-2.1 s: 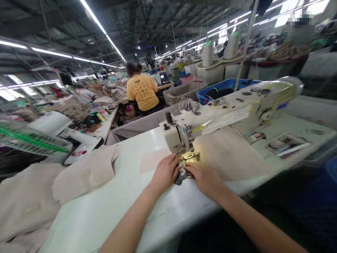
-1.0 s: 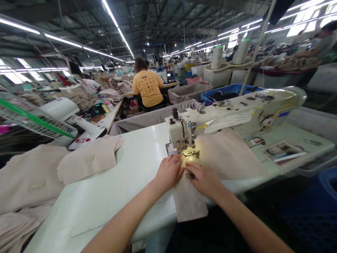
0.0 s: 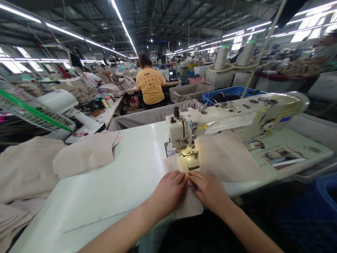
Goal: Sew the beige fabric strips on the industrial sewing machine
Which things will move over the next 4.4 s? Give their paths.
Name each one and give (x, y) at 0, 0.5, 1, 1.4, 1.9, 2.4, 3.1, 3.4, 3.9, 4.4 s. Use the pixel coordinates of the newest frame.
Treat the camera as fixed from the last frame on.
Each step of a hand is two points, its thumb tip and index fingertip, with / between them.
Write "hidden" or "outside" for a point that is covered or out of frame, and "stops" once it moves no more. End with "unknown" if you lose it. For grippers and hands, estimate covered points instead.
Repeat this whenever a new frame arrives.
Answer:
folded beige fabric strip: (183, 184) (177, 166) (177, 166) (177, 164) (166, 169) (152, 115) hidden hidden hidden hidden
beige fabric piece: (227, 157) (227, 157) (227, 157) (227, 157) (227, 157) (227, 157) (205, 173) (187, 181) (174, 171) (174, 175)
small metal thread snips: (194, 188) (186, 169) (193, 171) (192, 171) (193, 173) (219, 174) (207, 211) (214, 196) (202, 166) (200, 175)
left hand: (184, 187)/(187, 182) (180, 170)/(183, 168) (178, 171)/(183, 165) (180, 173)/(182, 165) (171, 193)/(174, 182) (162, 161)/(165, 153) (192, 186)/(206, 176) (167, 193)/(177, 189) (157, 174)/(157, 179) (150, 177)/(147, 167)
right hand: (196, 186)/(186, 176) (188, 170)/(182, 167) (195, 172)/(190, 169) (194, 172)/(189, 169) (194, 174)/(188, 169) (215, 171)/(211, 171) (208, 199)/(202, 200) (203, 224)/(195, 188) (191, 166)/(199, 163) (191, 173)/(194, 174)

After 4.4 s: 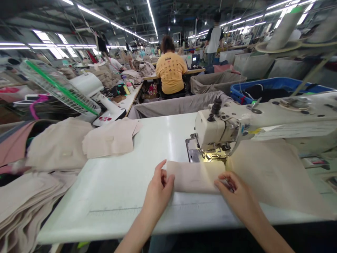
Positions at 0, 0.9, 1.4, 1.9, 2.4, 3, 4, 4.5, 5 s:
beige fabric piece: (195, 177) (197, 178) (196, 178) (195, 176) (195, 176) (195, 177) (199, 154) stops
small metal thread snips: (229, 185) (230, 186) (229, 183) (230, 182) (230, 181) (228, 181) (209, 184) stops
left hand: (170, 175)/(166, 162) (172, 176)/(176, 178) (173, 174)/(177, 176) (173, 172)/(176, 175) (173, 172)/(176, 175) (173, 172)/(176, 176) (196, 149)/(195, 143) unknown
right hand: (217, 180)/(219, 181) (218, 181)/(221, 182) (220, 179)/(220, 176) (220, 176)/(217, 177) (220, 175)/(217, 177) (220, 174)/(217, 178) (208, 181)/(205, 175) stops

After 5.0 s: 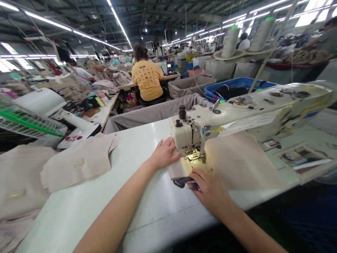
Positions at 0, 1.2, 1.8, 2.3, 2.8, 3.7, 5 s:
beige fabric piece: (181, 160) (172, 145) (170, 146) (171, 181) (168, 170) (162, 161) (178, 180)
small metal thread snips: (193, 186) (193, 176) (194, 178) (199, 190) (192, 176) (193, 180) (202, 183)
right hand: (194, 184)/(190, 181) (194, 176)/(187, 170) (196, 178)/(189, 171) (201, 190)/(191, 182) (194, 176)/(188, 172) (196, 180)/(188, 171) (211, 192)/(195, 186)

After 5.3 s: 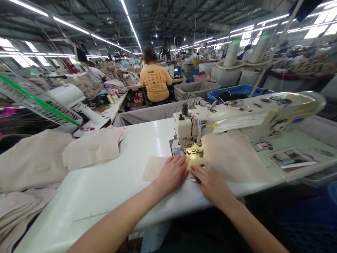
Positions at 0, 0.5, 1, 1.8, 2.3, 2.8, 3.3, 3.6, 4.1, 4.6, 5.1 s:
beige fabric piece: (170, 169) (168, 164) (168, 164) (164, 148) (163, 150) (186, 183) (186, 182) (182, 167) (181, 162) (182, 163) (183, 165)
small metal thread snips: (195, 179) (192, 172) (191, 170) (189, 164) (192, 170) (195, 179) (194, 180) (190, 166) (198, 168) (196, 170) (208, 168)
left hand: (188, 170)/(189, 162) (186, 165)/(188, 158) (185, 165)/(188, 158) (183, 158)/(185, 158) (180, 159)/(180, 153) (186, 179)/(189, 175) (185, 179)/(190, 172) (184, 165)/(186, 164) (181, 162)/(185, 156) (182, 163)/(186, 159) (183, 165)/(186, 161)
right hand: (204, 181)/(189, 172) (200, 174)/(187, 168) (198, 171)/(187, 167) (194, 164)/(184, 159) (197, 171)/(187, 163) (197, 179)/(189, 172) (198, 179)/(188, 173) (193, 166)/(186, 163) (200, 169)/(194, 166) (199, 171)/(193, 167) (204, 165)/(198, 160)

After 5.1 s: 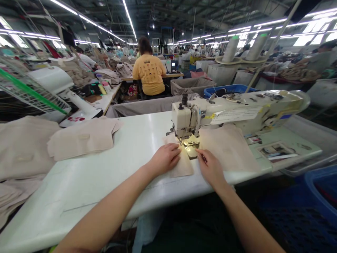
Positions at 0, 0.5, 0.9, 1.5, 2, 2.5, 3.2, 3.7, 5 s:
beige fabric piece: (179, 155) (181, 169) (184, 177) (185, 172) (183, 175) (183, 174) (182, 174) (182, 171) (179, 155)
small metal thread snips: (203, 158) (202, 158) (201, 158) (199, 159) (191, 165) (190, 165) (188, 165) (188, 167) (186, 154)
left hand: (179, 155)/(182, 152) (182, 165)/(183, 166) (183, 167)/(180, 171) (181, 164)/(183, 162) (180, 164)/(182, 154) (179, 163)/(182, 152) (178, 162)/(181, 152) (183, 167)/(185, 165) (178, 155)/(181, 147)
right hand: (199, 155)/(194, 151) (198, 156)/(193, 152) (198, 156)/(192, 153) (198, 157)/(192, 153) (189, 164)/(184, 162) (190, 165)/(185, 162) (191, 165)/(184, 162) (192, 168)/(185, 163) (188, 156)/(184, 154)

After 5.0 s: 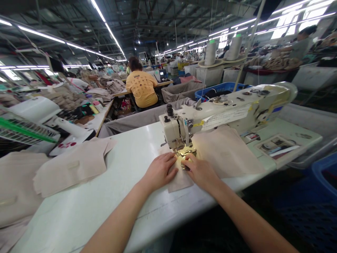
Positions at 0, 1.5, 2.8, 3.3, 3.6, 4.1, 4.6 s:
small metal thread snips: (185, 167) (195, 170) (220, 171) (219, 175) (208, 182) (225, 169) (231, 168)
left hand: (176, 169)/(179, 160) (172, 178)/(174, 168) (170, 162)/(174, 157) (183, 180)/(185, 175) (194, 182)/(196, 180) (209, 177)/(212, 174) (213, 165)/(216, 171)
right hand: (188, 168)/(183, 166) (197, 170)/(189, 166) (215, 171)/(210, 170) (216, 176)/(214, 178) (213, 182)/(211, 180) (215, 167)/(214, 172) (223, 167)/(219, 167)

